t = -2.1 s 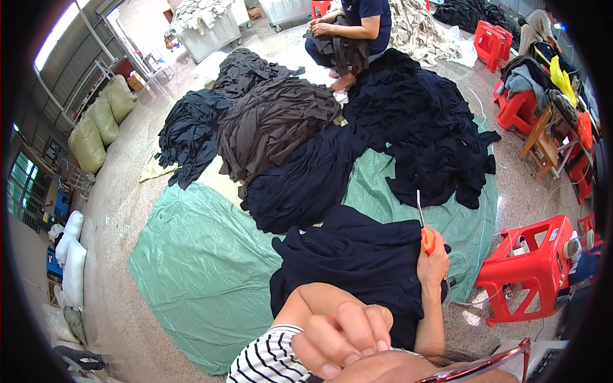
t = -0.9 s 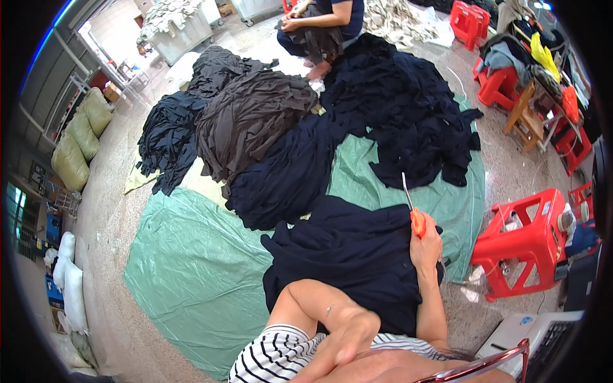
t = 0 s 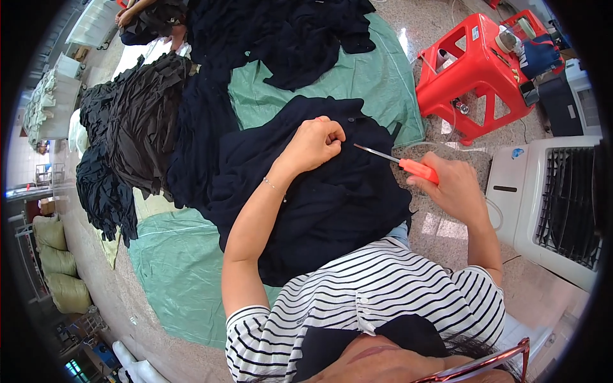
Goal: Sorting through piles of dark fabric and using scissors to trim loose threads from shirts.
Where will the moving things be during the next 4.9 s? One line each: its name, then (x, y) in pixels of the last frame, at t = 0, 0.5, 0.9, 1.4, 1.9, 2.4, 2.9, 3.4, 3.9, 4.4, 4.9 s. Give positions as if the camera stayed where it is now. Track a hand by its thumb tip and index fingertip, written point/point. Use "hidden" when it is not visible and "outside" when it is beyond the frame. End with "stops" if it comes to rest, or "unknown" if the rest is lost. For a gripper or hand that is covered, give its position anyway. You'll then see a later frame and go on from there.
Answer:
orange-handled scissors: (402, 163) (388, 161) (405, 166) (406, 172) (405, 198) (381, 203) (417, 191) (405, 188) (416, 163) (432, 140) (423, 132)
navy buttoned shirt: (316, 187) (315, 184) (311, 186) (307, 194) (299, 206) (297, 204) (310, 198) (308, 196) (304, 186) (287, 162) (193, 171)
left hand: (335, 144)/(340, 139) (331, 141)/(335, 136) (317, 145)/(317, 139) (325, 149)/(327, 142) (324, 173)/(314, 170) (317, 161)/(306, 163) (338, 164)/(332, 163) (329, 144)/(329, 152) (319, 123)/(307, 125) (258, 88)/(258, 81) (139, 113)/(145, 101)
right hand: (409, 179)/(428, 168) (397, 180)/(419, 170) (412, 185)/(428, 173) (411, 192)/(427, 181) (408, 216)/(423, 198) (393, 219)/(411, 204) (422, 208)/(437, 196) (413, 206)/(432, 197) (414, 185)/(430, 176) (428, 155)/(437, 152) (421, 146)/(426, 139)

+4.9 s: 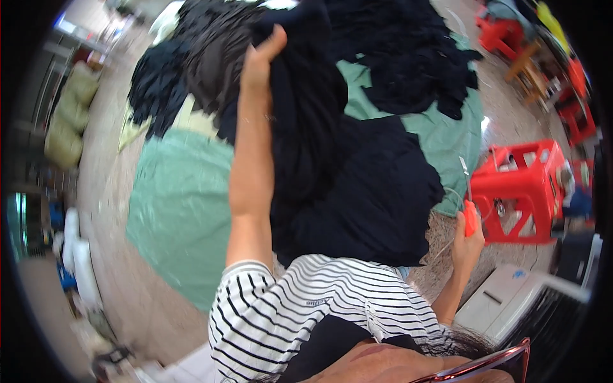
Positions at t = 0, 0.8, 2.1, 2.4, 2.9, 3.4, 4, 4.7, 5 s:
orange-handled scissors: (469, 203) (466, 166) (411, 146) (570, 195) hidden (591, 208) (453, 120) (397, 82) (521, 95)
navy buttoned shirt: (302, 105) (119, 207) (210, 221) stops
navy buttoned shirt: (369, 191) (369, 191) (350, 193) (407, 166) (423, 121) (407, 154) (349, 148) (355, 153) (371, 130)
left hand: (275, 30)/(282, 26) (89, 195)/(89, 192) (364, 176)/(362, 169) (374, 211)/(386, 136) (340, 105)/(343, 76) (305, 199)/(305, 193) (299, 151)/(293, 137) (354, 186)/(348, 166) (368, 163)/(338, 124)
right hand: (462, 213)/(468, 210) (461, 180)/(467, 179) (413, 166)/(423, 151) (547, 180)/(563, 169) unknown

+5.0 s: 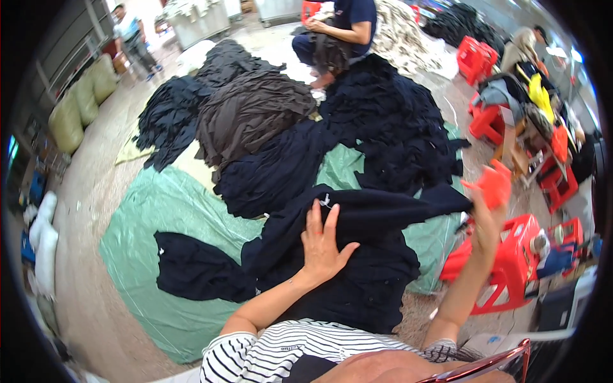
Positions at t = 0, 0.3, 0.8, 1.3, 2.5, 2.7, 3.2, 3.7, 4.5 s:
orange-handled scissors: (492, 186) (565, 271) (473, 186) (392, 211) (391, 212) (391, 211) (411, 228) (405, 273) (394, 267)
navy buttoned shirt: (359, 215) (381, 250) (351, 256) (329, 267) (329, 267) (328, 265) (337, 266) (338, 272) (334, 269)
left hand: (355, 244)/(337, 207) (344, 231)/(345, 221) (309, 231)/(292, 214) (366, 227)/(367, 223) (364, 225)/(365, 221) (364, 224)/(364, 221) (346, 208)/(347, 205) (359, 239)/(364, 233) (359, 230)/(362, 226)
right hand: (475, 188)/(490, 168) (559, 252)/(572, 245) (465, 189)/(476, 174) (396, 231)/(404, 210) (397, 233)/(401, 213) (398, 232)/(400, 212) (404, 244)/(421, 224) (401, 288)/(414, 279) (393, 282)/(410, 282)

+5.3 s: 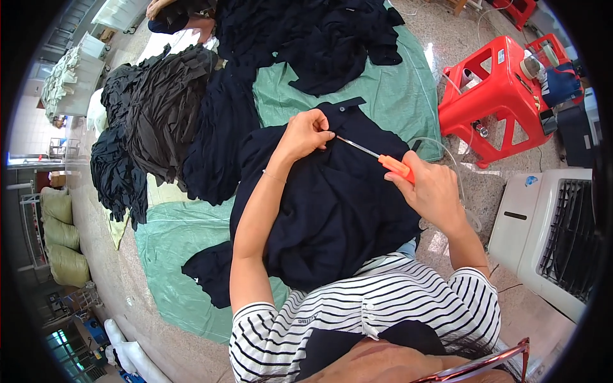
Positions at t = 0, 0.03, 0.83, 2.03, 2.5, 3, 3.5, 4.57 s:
orange-handled scissors: (381, 159) (381, 159) (399, 142) (413, 192) (419, 210) (460, 172) (461, 166) (438, 118)
navy buttoned shirt: (326, 196) (325, 196) (326, 197) (321, 209) (323, 205) (324, 188) (294, 162) (105, 306)
left hand: (331, 135)/(324, 132) (332, 135)/(324, 131) (335, 106)/(335, 105) (348, 160)/(342, 158) (354, 163)/(354, 162) (376, 220)/(381, 202) (338, 88)/(293, 68) (67, 326)/(63, 325)
right hand: (389, 178)/(410, 168) (388, 177)/(409, 168) (403, 161)/(423, 157) (413, 211)/(427, 203) (420, 227)/(438, 221) (456, 188)/(464, 188) (457, 179)/(463, 181) (432, 133)/(439, 131)

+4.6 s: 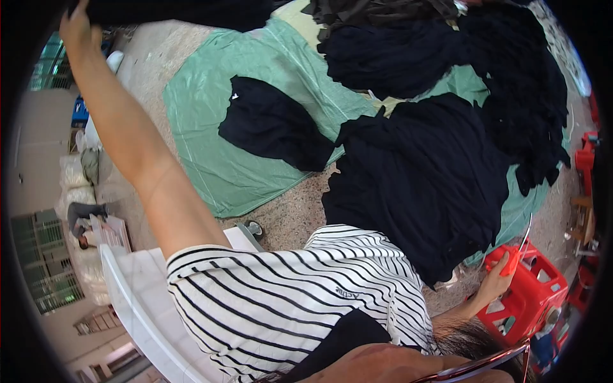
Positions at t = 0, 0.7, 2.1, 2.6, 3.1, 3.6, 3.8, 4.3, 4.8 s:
orange-handled scissors: (517, 251) (492, 247) hidden (550, 196) (509, 238) (494, 242) (492, 240) (504, 255) (499, 251)
navy buttoned shirt: (172, 10) (328, 116) stops
navy buttoned shirt: (417, 182) (417, 182) (477, 117) (426, 155) (410, 170) stops
left hand: outside (409, 127)/(411, 125) outside (446, 99)/(458, 85) (482, 192)/(489, 193) (479, 184)/(480, 182) (475, 184)/(474, 179) (484, 194)/(488, 196) (476, 200)/(479, 202)
right hand: (508, 252)/(506, 255) (482, 247)/(493, 248) unknown

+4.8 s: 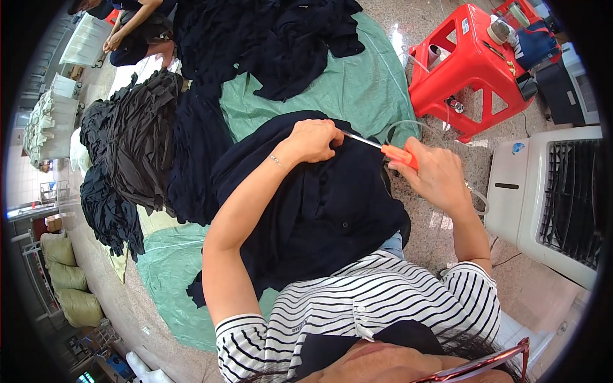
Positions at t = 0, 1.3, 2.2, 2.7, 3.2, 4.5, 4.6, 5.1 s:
orange-handled scissors: (385, 148) (393, 157) (420, 120) (363, 186) (381, 177) (430, 149) (440, 148) (419, 112)
navy buttoned shirt: (297, 191) (285, 203) (286, 202) (280, 209) (280, 206) (288, 196) (240, 140) (162, 299)
left hand: (329, 151)/(335, 144) (298, 172)/(295, 171) (317, 148)/(307, 154) (317, 135)/(307, 141) (315, 141)/(309, 144) (319, 113)/(313, 106) (186, 118)/(195, 106) (97, 360)/(95, 355)
right hand: (394, 165)/(414, 156) (395, 174)/(415, 167) (416, 142)/(424, 128) (365, 202)/(390, 188) (380, 194)/(398, 183) (423, 161)/(432, 157) (432, 158)/(439, 151) (413, 128)/(419, 120)

